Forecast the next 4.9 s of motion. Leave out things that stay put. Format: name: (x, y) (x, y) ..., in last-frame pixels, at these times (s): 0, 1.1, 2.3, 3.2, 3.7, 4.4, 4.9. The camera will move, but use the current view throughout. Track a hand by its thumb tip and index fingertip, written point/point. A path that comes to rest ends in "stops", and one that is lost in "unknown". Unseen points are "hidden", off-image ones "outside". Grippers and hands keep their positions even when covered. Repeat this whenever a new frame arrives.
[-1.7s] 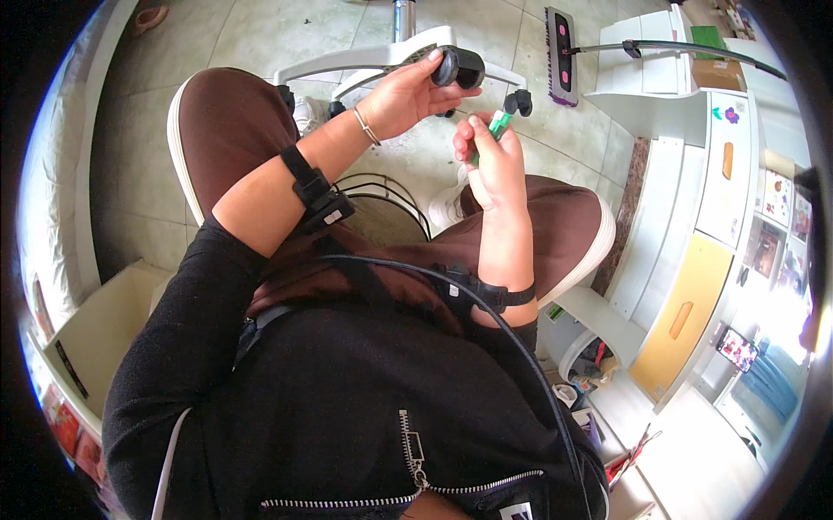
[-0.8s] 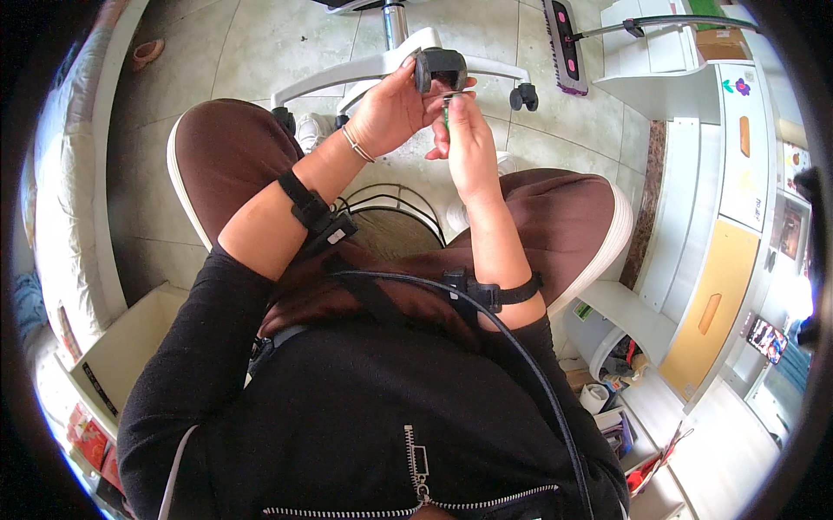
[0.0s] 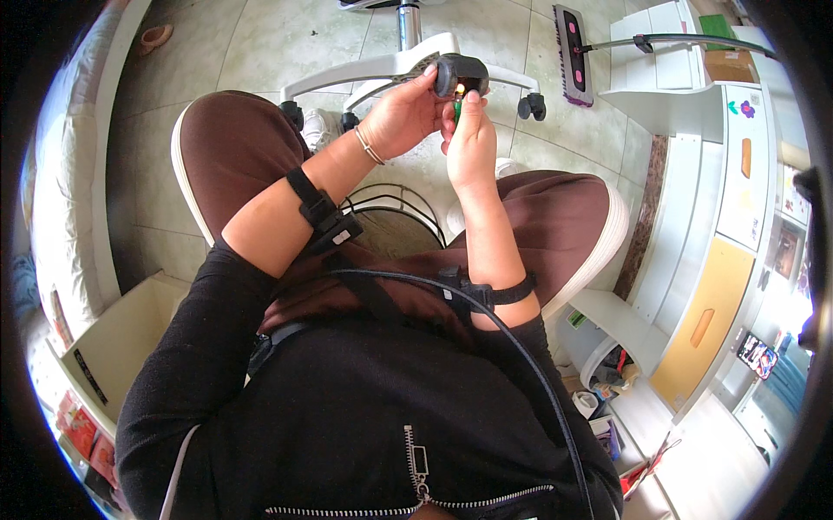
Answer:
green lighter: (457, 108) (471, 125) (488, 104) (500, 96) (494, 103) (486, 113) (500, 115)
left hand: (430, 69)/(467, 77) (424, 71)/(461, 89) (442, 106)/(429, 64) (453, 103)/(432, 71) (439, 86)/(430, 79) (446, 92)/(426, 88) (454, 109)/(435, 74)
right hand: (475, 92)/(443, 116) (510, 102)/(457, 127) (473, 93)/(463, 96) (476, 88)/(478, 78) (489, 88)/(478, 100) (529, 91)/(487, 75) (530, 95)/(509, 85)

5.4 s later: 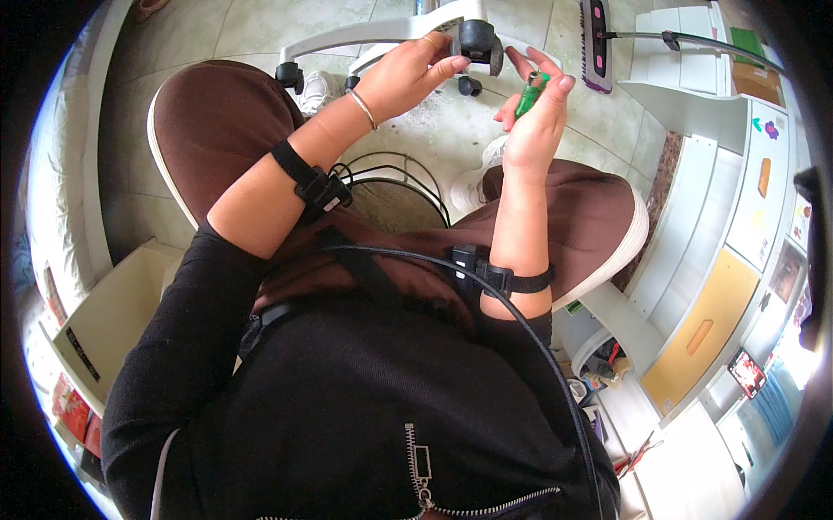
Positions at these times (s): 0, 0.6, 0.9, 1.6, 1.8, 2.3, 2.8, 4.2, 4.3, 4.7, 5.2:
green lighter: (531, 95) (521, 93) (516, 91) (496, 88) (502, 87) (509, 77) (526, 73) (570, 97) (554, 93) (519, 80) (525, 86)
black office chair with white wheeled base: (428, 23) (428, 23) (430, 22) (419, 23) (420, 24) (425, 26) (448, 23) (479, 16) (473, 15) (474, 14) (481, 15)
left hand: (466, 63)/(450, 53) (461, 63)/(453, 54) (454, 75)/(446, 36) (438, 76)/(455, 34) (357, 29)/(339, 3) (281, 62)/(298, 71) (302, 42)/(333, 58) (481, 6)/(476, 35) (478, 6)/(474, 35) (477, 20)/(508, 52) (451, 24)/(484, 52)
right hand: (579, 83)/(528, 56) (559, 74)/(509, 58) (540, 68)/(509, 58) (470, 68)/(458, 74) (474, 73)/(470, 69) (481, 64)/(498, 55) (502, 66)/(517, 50) (564, 81)/(552, 71) (543, 75)/(533, 65) (498, 62)/(496, 57) (498, 69)/(507, 57)

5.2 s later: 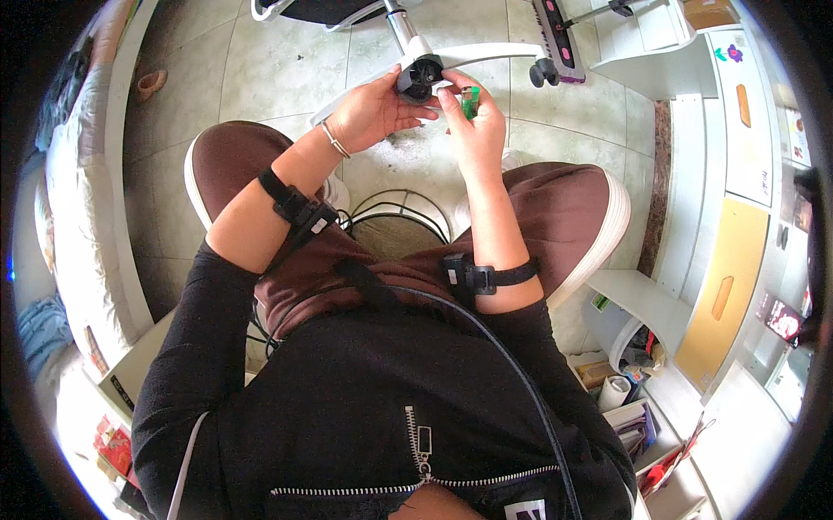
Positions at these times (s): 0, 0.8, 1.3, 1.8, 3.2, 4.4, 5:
green lighter: (470, 101) (470, 98) (478, 95) (496, 91) (559, 157) (519, 82) (499, 82)
left hand: (395, 68)/(430, 83) (400, 68)/(436, 96) (406, 63)/(437, 112) (407, 63)/(437, 104) (406, 68)/(426, 86) (402, 68)/(422, 90) (401, 68)/(428, 86)
right hand: (440, 94)/(447, 82) (442, 86)/(450, 82) (452, 87)/(460, 87) (467, 84)/(460, 83) (589, 138)/(595, 139) (500, 73)/(489, 81) (470, 83)/(469, 78)

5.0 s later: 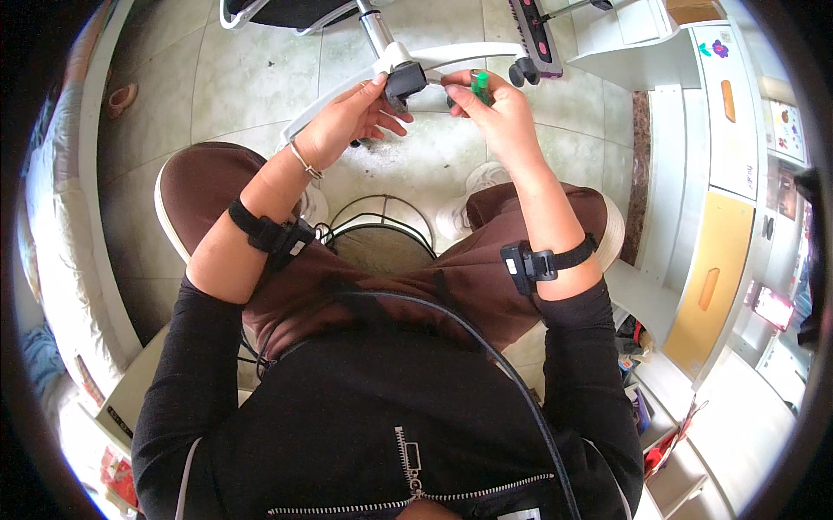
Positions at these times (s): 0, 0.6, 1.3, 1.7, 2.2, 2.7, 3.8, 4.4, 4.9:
green lighter: (480, 87) (479, 82) (491, 81) (467, 99) (453, 102) (453, 106) (442, 103) (442, 103) (424, 111)
right hand: (451, 89)/(449, 83) (448, 78)/(440, 77) (467, 77)/(465, 92) (435, 107)/(461, 114) (428, 106)/(443, 125) (453, 80)/(460, 121) (447, 88)/(440, 123) (448, 88)/(448, 121) (428, 94)/(420, 130)

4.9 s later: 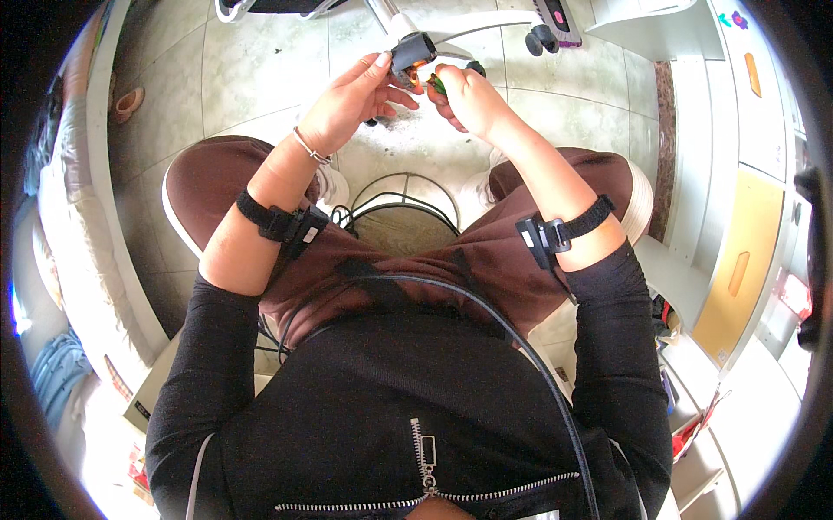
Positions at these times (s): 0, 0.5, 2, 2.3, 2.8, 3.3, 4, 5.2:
black office chair with white wheeled base: (396, 27) (397, 26) (397, 26) (398, 26) (398, 26) (396, 25) (410, 33) (424, 29)
left hand: (380, 57)/(412, 66) (388, 62)/(405, 67) (403, 86)/(389, 53) (386, 73)/(381, 49) (372, 60)/(389, 61) (385, 68)/(394, 55) (402, 82)/(397, 73) (392, 77)/(397, 77)

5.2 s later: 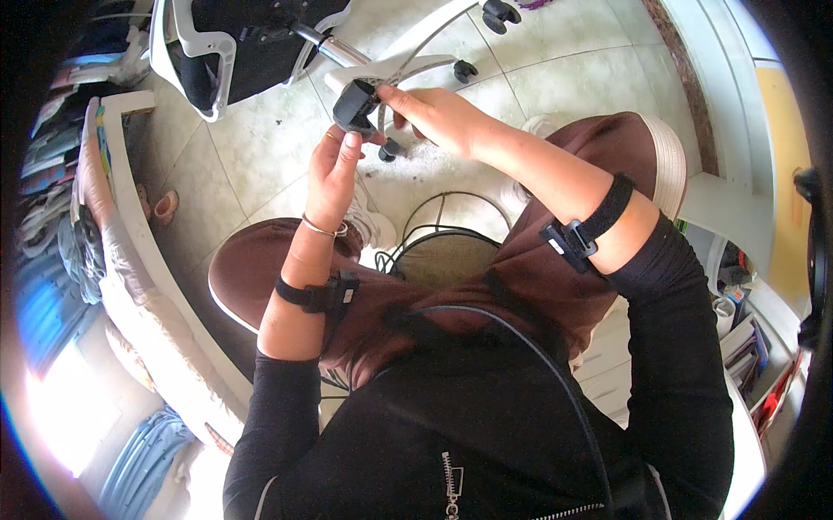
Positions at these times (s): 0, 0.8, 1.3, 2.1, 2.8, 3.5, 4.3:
green lighter: hidden (388, 100) (397, 104) (395, 109) (399, 104) (409, 97) (414, 94)
black office chair with white wheeled base: (364, 70) (363, 72) (366, 67) (366, 68) (364, 67) (348, 78) (348, 72)
left hand: (357, 132)/(369, 124) (348, 141)/(349, 128) (357, 141)/(349, 122) (365, 141)/(345, 115) (365, 136)/(344, 116) (387, 139)/(341, 107) (379, 129)/(359, 88)
right hand: (381, 90)/(410, 134) (361, 127)/(377, 125) (373, 125)/(376, 128) (381, 131)/(388, 124) (376, 123)/(384, 127) (387, 123)/(391, 126) (386, 113)/(392, 120)

